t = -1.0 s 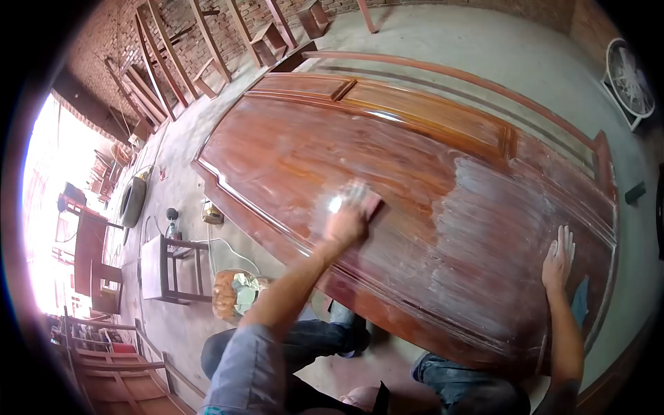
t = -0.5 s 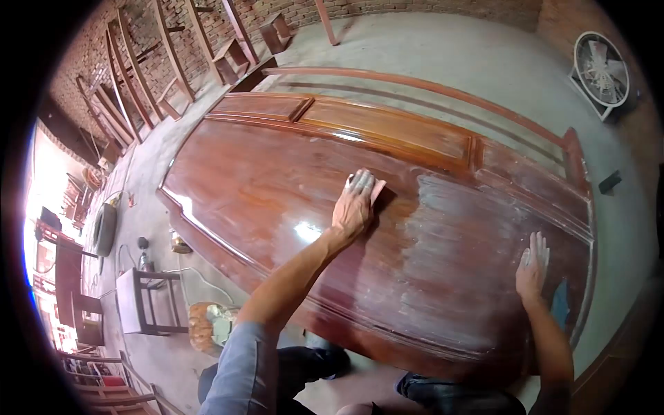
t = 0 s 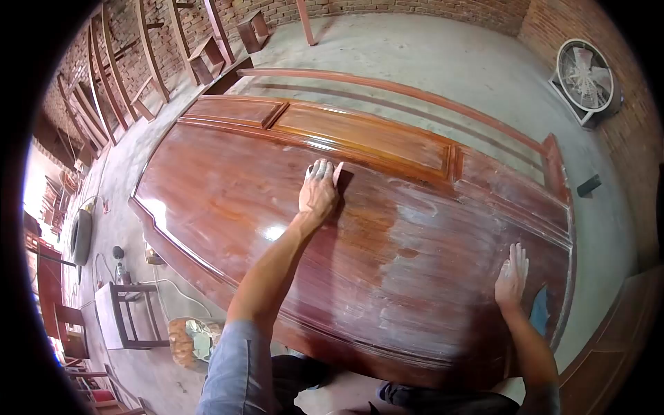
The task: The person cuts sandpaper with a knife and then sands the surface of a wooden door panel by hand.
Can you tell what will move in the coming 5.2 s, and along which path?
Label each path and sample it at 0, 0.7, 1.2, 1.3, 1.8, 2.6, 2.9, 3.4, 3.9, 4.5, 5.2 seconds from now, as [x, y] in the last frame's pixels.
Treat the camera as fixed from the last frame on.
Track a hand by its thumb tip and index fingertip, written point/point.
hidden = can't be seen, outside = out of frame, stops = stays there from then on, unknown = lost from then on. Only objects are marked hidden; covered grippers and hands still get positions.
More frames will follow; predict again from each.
folded pinkish sandpaper: [336, 173] [439, 210] [443, 199] [405, 183] [400, 179] [378, 175] [382, 175] [418, 191] [396, 190] [321, 164] [409, 213]
left hand: [345, 188]/[348, 164] [429, 216]/[437, 194] [433, 211]/[437, 196] [401, 202]/[400, 185] [399, 191]/[417, 172] [360, 181]/[372, 169] [370, 186]/[386, 167] [409, 201]/[419, 182] [388, 203]/[389, 181] [331, 186]/[337, 171] [400, 222]/[403, 198]

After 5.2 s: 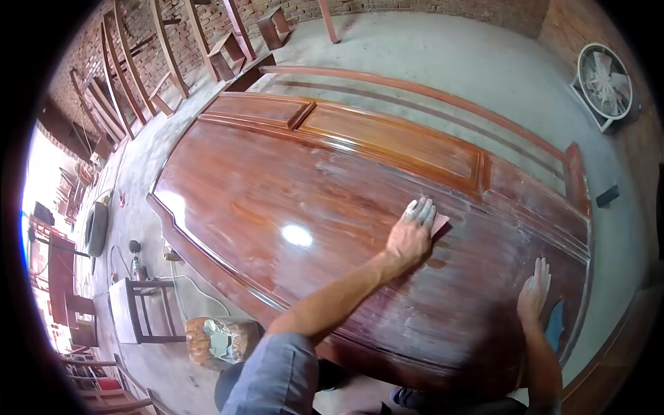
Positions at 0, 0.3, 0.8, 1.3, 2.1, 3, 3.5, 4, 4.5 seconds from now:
folded pinkish sandpaper: [438, 223] [370, 190] [421, 224] [429, 238] [405, 230] [395, 241] [430, 275] [431, 287] [402, 289]
left hand: [429, 232]/[433, 208] [363, 203]/[364, 178] [410, 234]/[412, 208] [394, 234]/[400, 208] [392, 239]/[394, 215] [388, 252]/[388, 226] [415, 286]/[423, 258] [410, 294]/[424, 267] [387, 297]/[405, 271]

